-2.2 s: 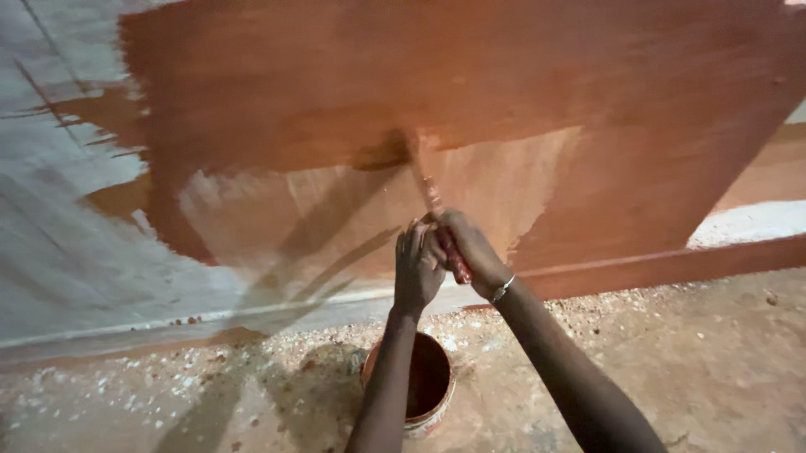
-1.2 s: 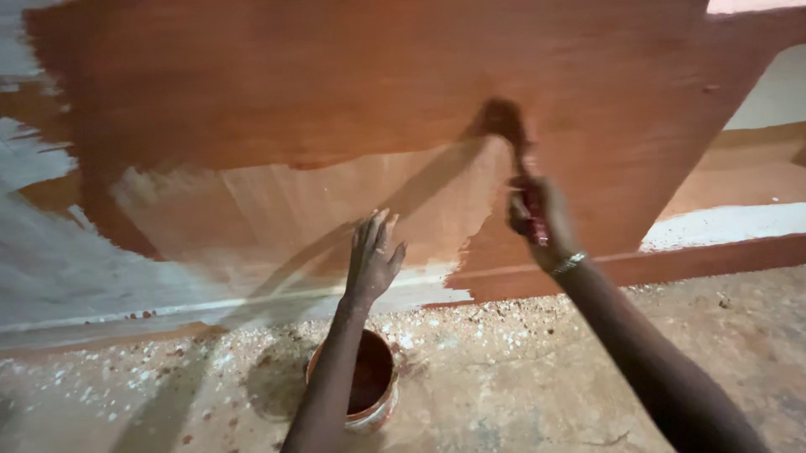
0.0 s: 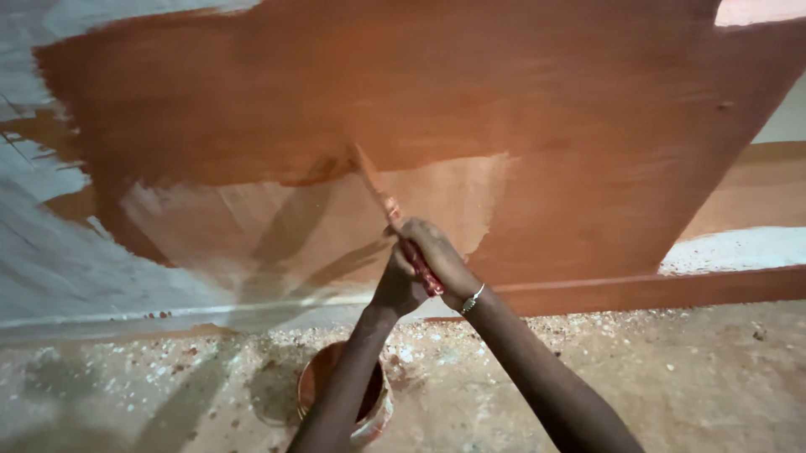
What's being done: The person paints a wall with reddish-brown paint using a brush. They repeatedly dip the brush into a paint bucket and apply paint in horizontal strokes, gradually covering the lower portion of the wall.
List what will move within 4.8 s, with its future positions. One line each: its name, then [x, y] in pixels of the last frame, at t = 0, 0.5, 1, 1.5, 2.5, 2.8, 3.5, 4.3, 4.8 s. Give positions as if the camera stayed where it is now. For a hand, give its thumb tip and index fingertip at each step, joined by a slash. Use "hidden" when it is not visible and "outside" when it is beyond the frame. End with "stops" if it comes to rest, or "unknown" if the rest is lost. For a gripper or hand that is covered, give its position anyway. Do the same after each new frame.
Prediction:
paint brush with red handle: [393, 214] [425, 181] [336, 202] [169, 220] [343, 182] [195, 195] [249, 176] [349, 199] [529, 191]
left hand: [447, 273]/[438, 243] [385, 246]/[376, 216] [304, 256]/[289, 222] [294, 263]/[272, 227] [310, 267]/[293, 234] [332, 271]/[323, 242] [337, 266]/[326, 234] [358, 265]/[346, 231] [388, 264]/[379, 231]
right hand: [408, 223]/[392, 238] [419, 196]/[406, 201] [327, 214]/[323, 221] [179, 240]/[184, 253] [335, 197]/[329, 211] [195, 215]/[206, 220] [246, 194]/[244, 205] [345, 220]/[345, 228] [520, 199]/[507, 204]

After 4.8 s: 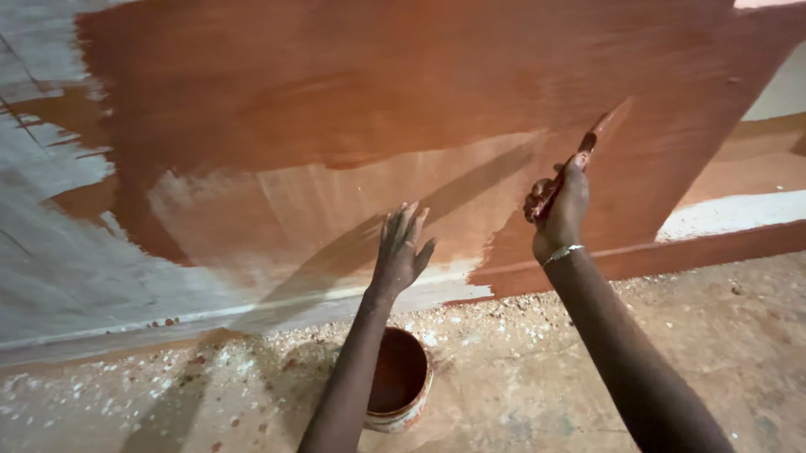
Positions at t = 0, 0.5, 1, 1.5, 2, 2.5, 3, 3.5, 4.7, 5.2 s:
paint brush with red handle: [583, 151] [482, 182] [541, 171] [650, 150] [497, 138] [413, 157] [485, 124] [678, 120] [629, 157] [622, 179]
left hand: [434, 241]/[423, 209] [452, 243]/[446, 212] [464, 251]/[456, 223] [471, 246]/[462, 212] [455, 237]/[445, 206] [448, 219]/[435, 180] [454, 222]/[440, 186] [463, 228]/[453, 193] [511, 241]/[506, 207] [532, 240]/[529, 202]
right hand: [577, 158]/[559, 167] [500, 206]/[489, 209] [540, 192]/[526, 196] [633, 161]/[624, 173] [510, 164]/[491, 169] [456, 176]/[452, 188] [499, 156]/[501, 159] [664, 135]/[657, 150] [652, 179]/[637, 184] [673, 190]/[653, 201]

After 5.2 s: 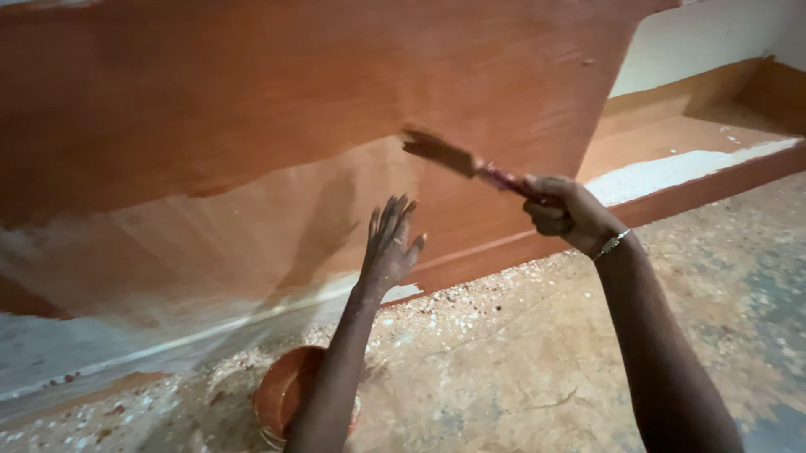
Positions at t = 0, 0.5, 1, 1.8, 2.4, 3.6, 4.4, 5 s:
paint brush with red handle: [485, 171] [617, 143] [534, 142] [467, 177] [239, 242] [229, 253] [192, 257] [195, 256]
left hand: [423, 239]/[413, 201] [475, 237]/[467, 198] [439, 250]/[432, 213] [353, 257]/[341, 225] [267, 279]/[249, 252] [242, 285]/[225, 258] [248, 282]/[240, 264] [201, 279]/[196, 261]
right hand: [530, 177]/[516, 190] [624, 158]/[618, 171] [559, 162]/[552, 168] [463, 195]/[460, 210] [262, 263]/[254, 279] [210, 280]/[221, 276] [181, 286]/[189, 285] [178, 284]/[180, 287]

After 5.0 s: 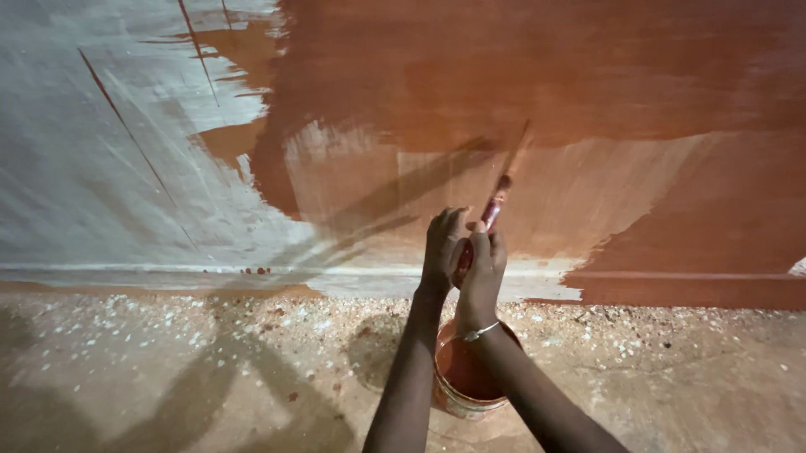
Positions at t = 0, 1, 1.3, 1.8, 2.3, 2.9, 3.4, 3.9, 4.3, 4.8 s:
paint brush with red handle: [496, 201] [428, 201] [485, 194] [392, 202] [616, 199] [635, 197] [562, 218] outside [680, 215] [782, 206]
left hand: [473, 224]/[469, 207] [477, 237]/[468, 217] [475, 234]/[468, 211] [484, 241]/[467, 210] [494, 238]/[492, 221] [523, 246]/[522, 229] [561, 248]/[566, 233] [573, 246]/[574, 229] [597, 251]/[597, 235] [627, 258]/[630, 238]
right hand: [476, 222]/[466, 225] [437, 226]/[424, 229] [487, 221]/[473, 225] [410, 231]/[400, 240] [606, 221]/[580, 223] [646, 216]/[618, 218] [588, 235]/[575, 247] [802, 208]/[771, 212] [716, 240]/[685, 248] [796, 230]/[764, 238]

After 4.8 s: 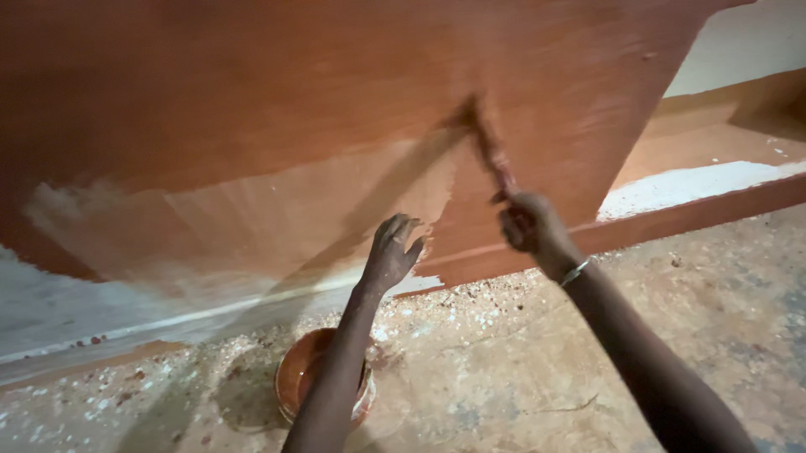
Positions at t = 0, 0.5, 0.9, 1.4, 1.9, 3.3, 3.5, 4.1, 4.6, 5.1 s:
paint brush with red handle: [501, 172] [662, 153] [450, 196] [545, 180] [368, 218] [781, 191] [787, 201] [361, 366] [308, 366] [321, 363]
left hand: [421, 241]/[419, 223] [454, 231]/[453, 214] [434, 239]/[433, 225] [415, 239]/[413, 224] [335, 258]/[331, 242] [462, 233]/[463, 206] [434, 242]/[432, 222] [278, 351]/[273, 356] [292, 348]/[288, 355] [288, 344]/[278, 359]
right hand: [514, 193]/[498, 203] [657, 162]/[643, 173] [465, 219]/[456, 229] [524, 196]/[518, 214] [388, 233]/[381, 250] outside/[797, 178] outside/[778, 197] [372, 356]/[383, 345] [316, 356]/[320, 351] [324, 355]/[339, 348]

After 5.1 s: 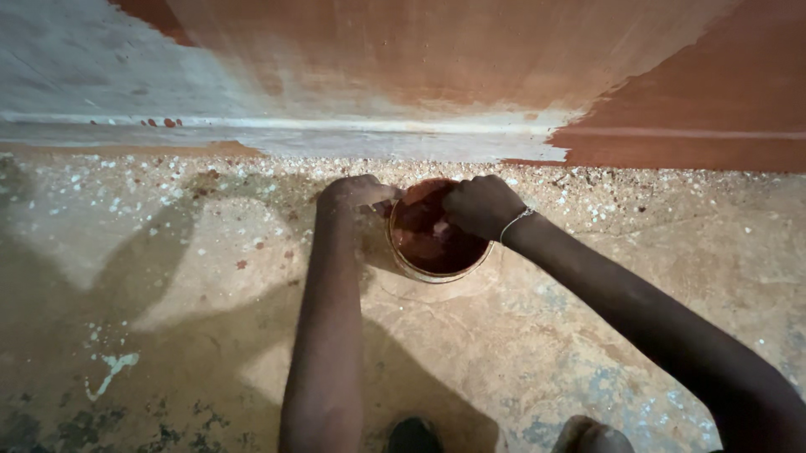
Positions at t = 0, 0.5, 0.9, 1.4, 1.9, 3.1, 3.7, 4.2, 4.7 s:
paint brush with red handle: [441, 226] [430, 230] [480, 211] [528, 207] [548, 204] [549, 193] [542, 212] [522, 216] [570, 199]
left hand: [404, 198]/[383, 210] [396, 196]/[377, 195] [404, 200]/[381, 205] [401, 199]/[381, 202] [401, 203]/[378, 208] [403, 196]/[385, 202] [392, 194]/[383, 207] stops
right hand: [447, 219]/[463, 217] [440, 222]/[443, 218] [501, 209]/[490, 206] [573, 207]/[561, 193] [592, 207]/[579, 195] [613, 195]/[595, 186] [594, 217]/[572, 204] [574, 202]/[555, 204] [626, 186]/[602, 185]

